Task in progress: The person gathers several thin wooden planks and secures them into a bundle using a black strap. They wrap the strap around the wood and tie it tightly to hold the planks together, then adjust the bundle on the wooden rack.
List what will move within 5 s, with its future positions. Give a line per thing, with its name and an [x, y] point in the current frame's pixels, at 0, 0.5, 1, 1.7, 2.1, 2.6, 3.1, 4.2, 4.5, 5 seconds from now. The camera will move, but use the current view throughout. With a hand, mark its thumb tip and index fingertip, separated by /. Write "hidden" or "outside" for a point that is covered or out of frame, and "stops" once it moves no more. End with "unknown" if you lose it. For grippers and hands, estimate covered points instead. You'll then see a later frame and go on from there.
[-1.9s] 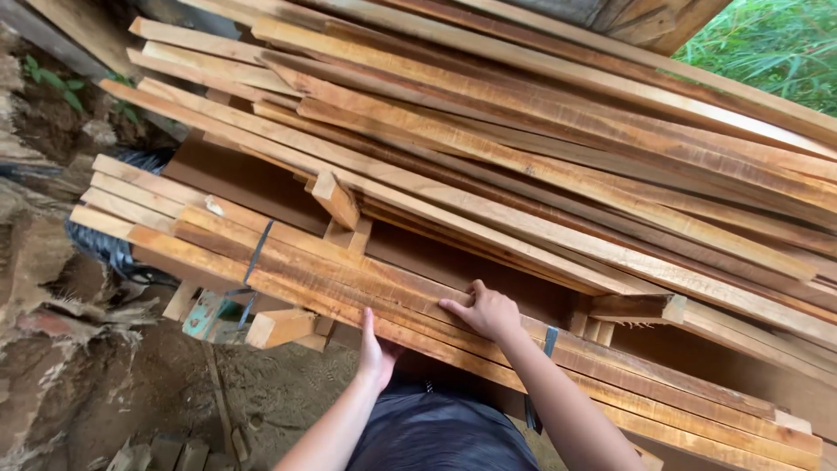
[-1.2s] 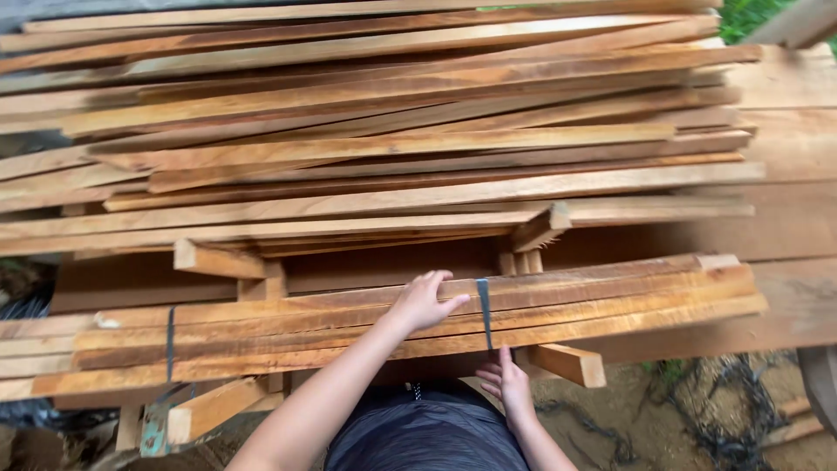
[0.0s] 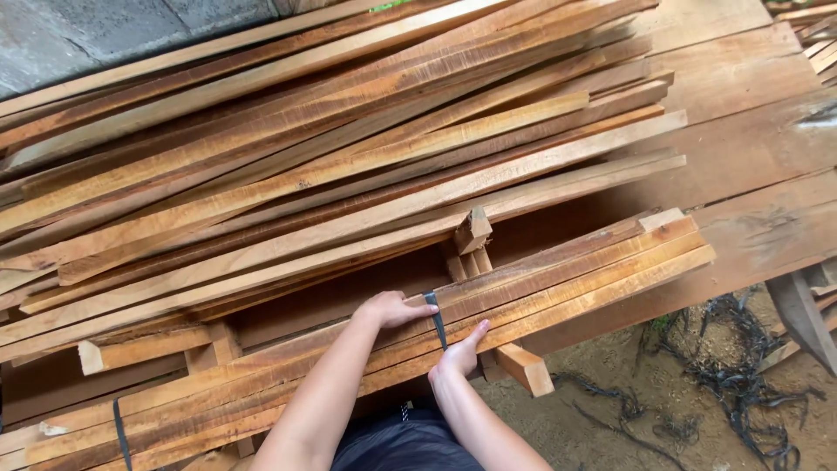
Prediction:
bundle of thin wooden planks tied with black straps: [314, 370] [316, 368] [293, 373] [285, 376] [278, 375] [285, 378] [279, 379] [271, 414] [286, 416] [309, 406]
left hand: [434, 310]/[406, 311] [415, 324]/[398, 298] [307, 406]/[264, 383] [259, 413]/[212, 424] [204, 430]/[250, 399] [198, 407]/[262, 395] [293, 421]/[314, 394] [364, 446]/[372, 443] [426, 320]/[430, 311] [492, 319]/[475, 323]
right hand: [491, 299]/[467, 332] [482, 297]/[470, 333] [309, 368]/[315, 333] [285, 365]/[318, 327] [282, 366]/[315, 324] [298, 341]/[334, 326] [297, 356]/[340, 330] [349, 398]/[344, 385] [466, 387]/[454, 382] [511, 323]/[473, 331]

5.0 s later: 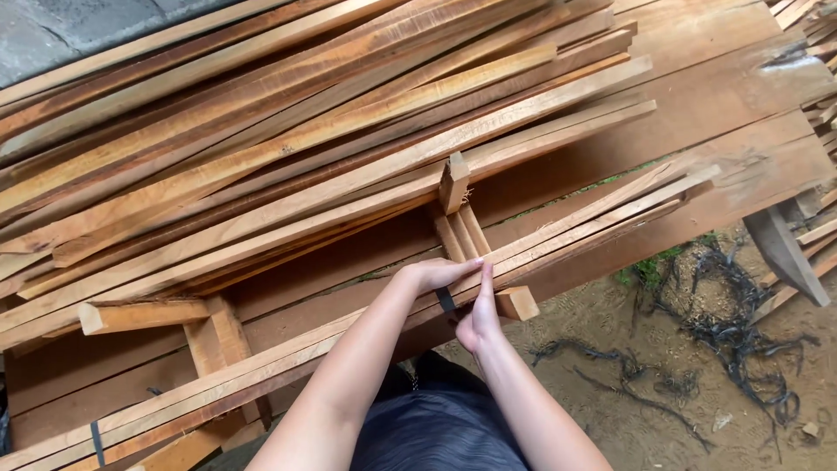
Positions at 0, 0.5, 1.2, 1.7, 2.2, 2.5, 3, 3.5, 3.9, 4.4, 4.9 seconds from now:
bundle of thin wooden planks tied with black straps: [314, 356] [310, 354] [303, 362] [289, 359] [251, 376] [274, 365] [278, 357] [286, 357] [287, 351] [271, 340] [263, 325]
left hand: [482, 262]/[466, 275] [478, 268]/[457, 283] [321, 381]/[309, 328] [311, 373]/[299, 331] [270, 383]/[259, 374] [202, 421]/[244, 411] [179, 376]/[224, 389] [194, 384]/[225, 377] [205, 377]/[234, 365] [214, 343]/[246, 355] [206, 355]/[236, 342]
right hand: [497, 250]/[465, 275] [493, 254]/[460, 268] [373, 361]/[361, 312] [379, 348]/[361, 307] [258, 363]/[289, 347] [259, 379]/[298, 350] [285, 351]/[303, 336] [303, 312]/[338, 313] [322, 306]/[360, 306] [296, 284]/[341, 284] [274, 288]/[317, 265]

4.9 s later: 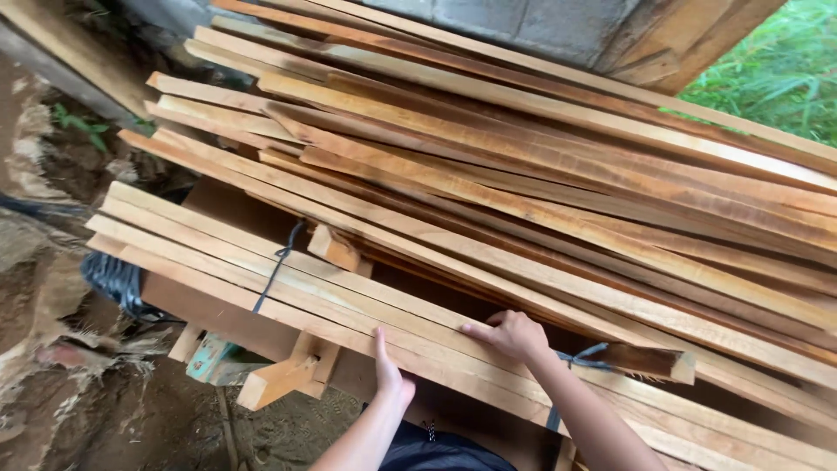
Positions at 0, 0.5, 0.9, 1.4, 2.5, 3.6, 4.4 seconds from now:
bundle of thin wooden planks tied with black straps: [421, 340] [430, 352] [428, 359] [436, 361] [414, 335] [412, 335] [416, 341]
left hand: [375, 331]/[386, 327] [448, 397]/[441, 409] [514, 415]/[522, 348] [479, 426]/[515, 370] [323, 322]/[337, 337] [316, 325]/[355, 325] [315, 327]/[351, 333]
right hand: [462, 330]/[493, 331] [526, 388]/[512, 399] [580, 436]/[541, 418] [616, 426]/[572, 423] [409, 304]/[435, 307] [390, 308]/[431, 303] [512, 370]/[531, 349]

